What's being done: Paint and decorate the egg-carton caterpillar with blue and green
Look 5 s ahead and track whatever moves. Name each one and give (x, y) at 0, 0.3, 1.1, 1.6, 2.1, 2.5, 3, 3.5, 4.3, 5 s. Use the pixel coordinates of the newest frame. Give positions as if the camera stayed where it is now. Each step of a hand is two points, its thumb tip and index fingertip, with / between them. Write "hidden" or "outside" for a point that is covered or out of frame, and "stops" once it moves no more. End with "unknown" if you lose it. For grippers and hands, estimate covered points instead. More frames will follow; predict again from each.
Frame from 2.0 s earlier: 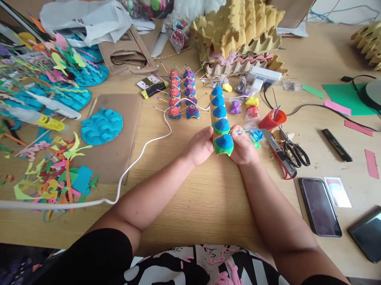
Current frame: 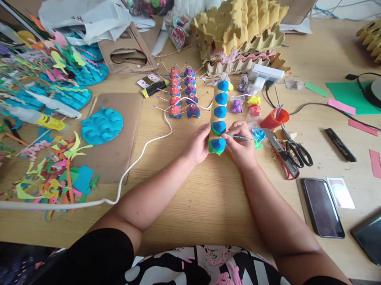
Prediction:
blue and green egg-carton caterpillar: (220, 116) (219, 115) (221, 117) (220, 118) (221, 117) (221, 117) (220, 117) (222, 115) (221, 116) (211, 114)
left hand: (212, 121)/(216, 126) (212, 121)/(216, 126) (211, 123)/(216, 127) (210, 123)/(220, 125) (210, 123)/(219, 126) (209, 124)/(220, 127) (210, 123)/(220, 126) (212, 122)/(223, 127) (211, 118)/(223, 133) (207, 124)/(216, 127)
right hand: (220, 134)/(226, 137) (219, 134)/(227, 137) (220, 135)/(226, 138) (227, 133)/(231, 135) (222, 133)/(226, 137) (224, 132)/(229, 135) (225, 131)/(229, 134) (234, 131)/(233, 134) (230, 134)/(230, 138) (226, 134)/(228, 137)

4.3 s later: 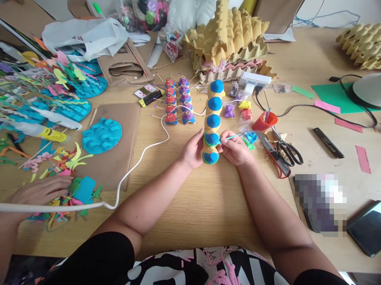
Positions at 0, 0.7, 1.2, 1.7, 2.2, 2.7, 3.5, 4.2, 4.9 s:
blue and green egg-carton caterpillar: (213, 122) (205, 120) (206, 122) (206, 122) (206, 122) (207, 122) (207, 123) (209, 123) (213, 123)
left hand: (204, 124)/(216, 137) (201, 129)/(209, 132) (204, 131)/(208, 134) (205, 133)/(207, 136) (205, 133)/(209, 135) (206, 134)/(211, 134) (205, 134)/(211, 134) (206, 132)/(214, 136) (207, 134)/(215, 135)

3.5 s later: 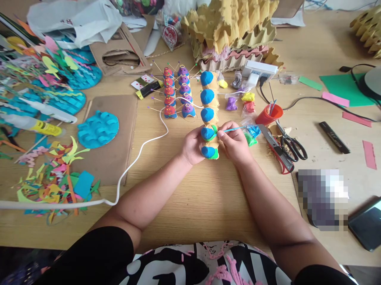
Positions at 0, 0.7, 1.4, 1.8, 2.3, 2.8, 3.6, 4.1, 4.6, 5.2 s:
blue and green egg-carton caterpillar: (208, 116) (210, 115) (215, 116) (218, 116) (219, 115) (210, 113) (211, 117) (212, 115) (216, 113) (218, 113)
thin blue brush tool: (230, 130) (231, 129) (232, 128) (233, 127) (233, 126) (232, 126) (230, 141) (230, 141) (233, 140) (236, 138)
left hand: (205, 128)/(212, 128) (207, 126)/(216, 129) (208, 128)/(216, 128) (209, 127)/(217, 128) (209, 126)/(220, 122) (202, 122)/(212, 123) (203, 123)/(210, 126) (203, 122)/(211, 126) (200, 119)/(212, 125) (209, 121)/(219, 126)
right hand: (218, 131)/(221, 132) (221, 129)/(224, 132) (221, 128)/(225, 131) (223, 127)/(226, 130) (226, 124)/(227, 128) (232, 117)/(225, 123) (209, 138)/(214, 139) (210, 139)/(212, 139) (214, 135)/(215, 135) (219, 131)/(218, 132)

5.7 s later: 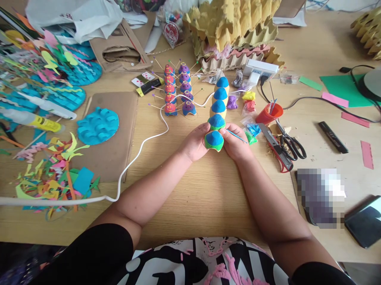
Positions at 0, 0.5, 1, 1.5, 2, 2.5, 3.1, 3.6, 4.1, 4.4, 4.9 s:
right hand: (220, 130)/(220, 131) (221, 129)/(221, 132) (226, 125)/(220, 132) stops

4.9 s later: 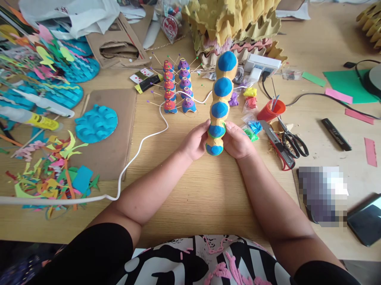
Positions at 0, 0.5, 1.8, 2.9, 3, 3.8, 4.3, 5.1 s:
left hand: (210, 112)/(218, 123) (209, 112)/(217, 121) (216, 118)/(219, 122) (217, 118)/(219, 123) (217, 118)/(218, 123) (215, 120)/(219, 124) (215, 118)/(218, 122) (214, 117)/(217, 122)
right hand: (227, 123)/(221, 129) (228, 122)/(223, 127) (223, 125)/(221, 129) (222, 125)/(223, 128) (222, 125)/(223, 128) (223, 126)/(223, 128) (221, 125)/(222, 127) (219, 126)/(220, 129)

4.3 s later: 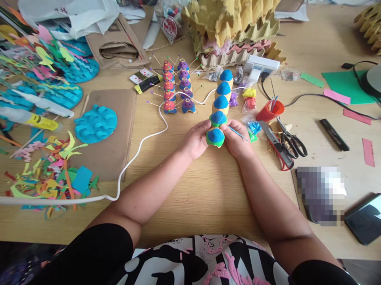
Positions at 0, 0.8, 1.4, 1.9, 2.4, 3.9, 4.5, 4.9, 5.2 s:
left hand: (214, 118)/(218, 123) (213, 118)/(216, 122) (215, 118)/(216, 124) (218, 122)/(216, 128) (213, 119)/(217, 124) (210, 116)/(216, 122) (203, 112)/(213, 118) stops
right hand: (221, 125)/(221, 127) (219, 126)/(220, 129) (227, 122)/(222, 129) (231, 120)/(223, 125) (230, 121)/(222, 126) (230, 115)/(221, 123) (220, 127)/(222, 127) stops

